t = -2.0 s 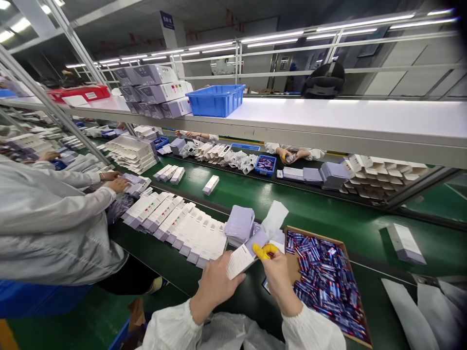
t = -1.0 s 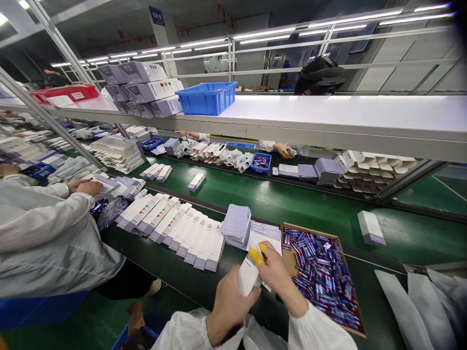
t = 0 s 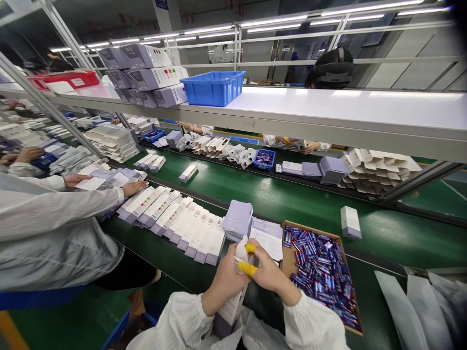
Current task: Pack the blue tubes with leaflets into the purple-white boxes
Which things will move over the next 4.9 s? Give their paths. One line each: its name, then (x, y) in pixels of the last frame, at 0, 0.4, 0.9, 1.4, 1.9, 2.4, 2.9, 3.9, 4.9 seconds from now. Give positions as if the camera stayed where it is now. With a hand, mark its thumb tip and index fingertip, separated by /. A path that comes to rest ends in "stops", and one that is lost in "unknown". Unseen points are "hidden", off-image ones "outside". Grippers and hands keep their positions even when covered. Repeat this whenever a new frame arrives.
purple-white box: (235, 297) (234, 289) (232, 288) (229, 292) (233, 279) (264, 201) (230, 181) stops
purple booklet: (238, 216) (238, 216) (238, 216) (238, 216) (238, 216) (238, 216) (241, 212) (235, 258) (240, 272)
white and purple leaflet: (266, 237) (266, 237) (266, 237) (266, 237) (266, 237) (266, 237) (266, 237) (256, 239) (243, 254)
left hand: (253, 271)/(245, 248) (250, 273)/(238, 243) (246, 276)/(240, 263) (250, 281)/(242, 254) (252, 282)/(240, 248) (236, 216)/(233, 212) (247, 215)/(244, 214) (224, 236)/(235, 238) (234, 243)/(237, 238)
right hand: (241, 262)/(242, 260) (246, 252)/(245, 251) (250, 254)/(245, 250) (239, 269)/(235, 258) (240, 277)/(235, 256) (268, 227)/(272, 220) (276, 213)/(277, 212) (265, 262)/(255, 251) (251, 259)/(249, 259)

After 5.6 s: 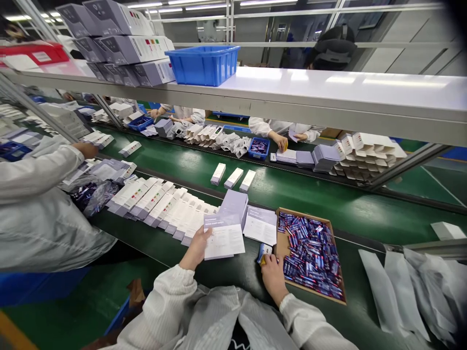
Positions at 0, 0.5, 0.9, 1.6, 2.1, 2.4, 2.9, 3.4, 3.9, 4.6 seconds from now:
purple booklet: (219, 253) hidden hidden (242, 261) hidden hidden hidden hidden hidden hidden
white and purple leaflet: (223, 235) (239, 253) (242, 256) (251, 245) (253, 249) (256, 252) (257, 248) (237, 244) (239, 251) (224, 248)
small white and blue packet: (264, 254) (250, 239) (241, 245) (243, 236) (244, 242) (252, 241) (251, 237) (232, 235) (235, 241) (217, 240)
blue tubes: hidden hidden hidden hidden (281, 232) (250, 241) (245, 235) (226, 235) (230, 239) (214, 238)
left hand: (213, 227)/(214, 221) (236, 237)/(238, 234) (241, 237)/(244, 236) (241, 230)/(247, 230) (246, 234)/(249, 231) (252, 232)/(256, 231) (253, 241)/(249, 231) (231, 238)/(229, 229) (236, 242)/(236, 234) (219, 241)/(220, 230)
right hand: (264, 263)/(261, 266) (260, 250)/(260, 238) (241, 258)/(239, 247) (282, 232)/(277, 230) (283, 230)/(285, 226) (256, 238)/(252, 234) (279, 229)/(273, 225) (299, 244)/(287, 244) (257, 255)/(252, 250) (246, 274)/(240, 269)

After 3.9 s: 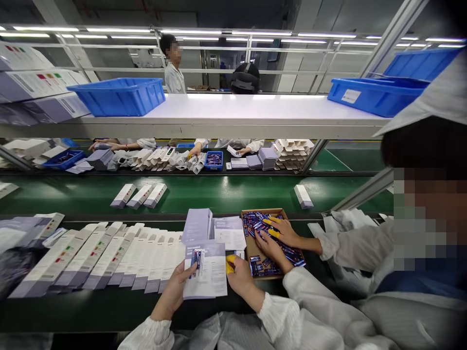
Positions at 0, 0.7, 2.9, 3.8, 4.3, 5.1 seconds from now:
purple booklet: hidden hidden (253, 291) (199, 289) (192, 293) (201, 284)
white and purple leaflet: (206, 271) (190, 275) (261, 284) (209, 284) (198, 287) (205, 282)
small white and blue packet: (198, 262) (181, 269) (252, 271) (200, 256) hidden hidden
blue tubes: (194, 262) (177, 269) (248, 267) (198, 260) (194, 281) hidden
long item in white pouch: hidden hidden hidden (221, 256) (218, 268) (196, 259)
left hand: (200, 263)/(201, 255) (182, 270)/(184, 256) (251, 271)/(251, 263) (204, 260)/(209, 255) (194, 258)/(215, 267) (203, 271)/(211, 265)
right hand: (226, 267)/(221, 264) (220, 292)/(213, 290) unknown

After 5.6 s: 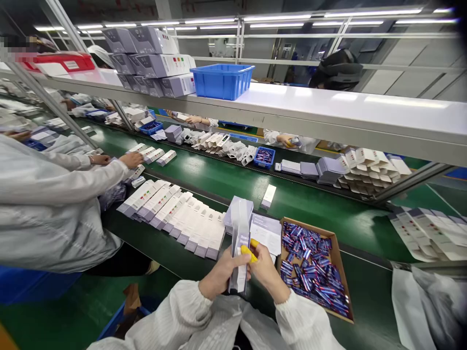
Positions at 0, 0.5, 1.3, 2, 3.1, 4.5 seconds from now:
purple booklet: (239, 265) (243, 255) (256, 250) (258, 230) hidden hidden
long item in white pouch: (241, 238) (248, 233) (276, 232) (280, 216) (262, 240) hidden
purple-white box: (216, 237) (216, 237) (213, 234) (230, 246) (246, 262) (244, 279)
left hand: (250, 254)/(250, 251) (249, 261)/(247, 246) (225, 242)/(217, 231) (224, 256)/(223, 235) (244, 277)/(241, 256) (255, 273)/(248, 259)
right hand: (240, 249)/(239, 244) (238, 254)/(247, 254) (260, 248)/(268, 242) (271, 224)/(276, 221) (259, 249)/(257, 246) (249, 255)/(249, 247)

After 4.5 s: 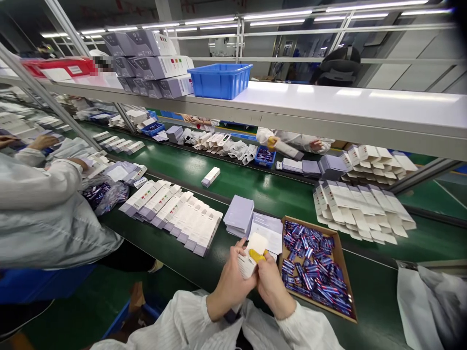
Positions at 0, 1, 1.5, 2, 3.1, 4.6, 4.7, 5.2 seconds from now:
purple-white box: (243, 277) (244, 272) (261, 219) (235, 179) stops
purple booklet: (239, 212) (239, 212) (239, 212) (243, 206) (236, 249) (239, 269) (239, 268) (238, 261)
white and purple leaflet: (267, 232) (267, 232) (267, 232) (267, 232) (257, 236) (249, 254) (253, 251) (248, 245)
small white and blue packet: hidden hidden hidden (269, 249) hidden (264, 244) (250, 246) (237, 240)
left hand: (255, 272)/(247, 257) (255, 271)/(246, 242) (241, 215)/(234, 207) (253, 212)/(246, 207) (230, 229)/(240, 232) (243, 240)/(246, 241) (248, 239)/(252, 240) (243, 236)/(244, 235)
right hand: (249, 253)/(249, 246) (248, 264)/(241, 248) (258, 235)/(262, 222) unknown

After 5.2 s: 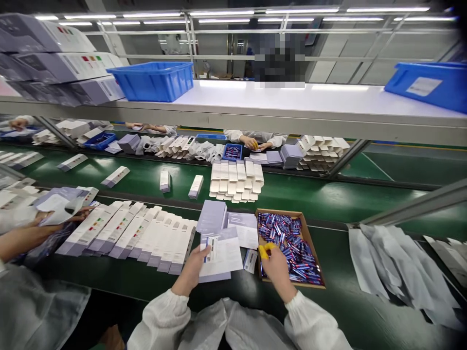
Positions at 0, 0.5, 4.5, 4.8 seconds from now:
purple booklet: (215, 271) (218, 275) (219, 285) (219, 283)
white and purple leaflet: (221, 252) (226, 254) (231, 276) (229, 276)
blue tubes: hidden (271, 233) (219, 254) (223, 265)
left hand: (214, 245)/(217, 242) (216, 245)/(220, 244) (225, 253)/(234, 259) (225, 248)/(242, 258)
right hand: (263, 249)/(262, 249) (270, 236)/(272, 231) (239, 231)/(235, 231) (243, 233)/(238, 235)

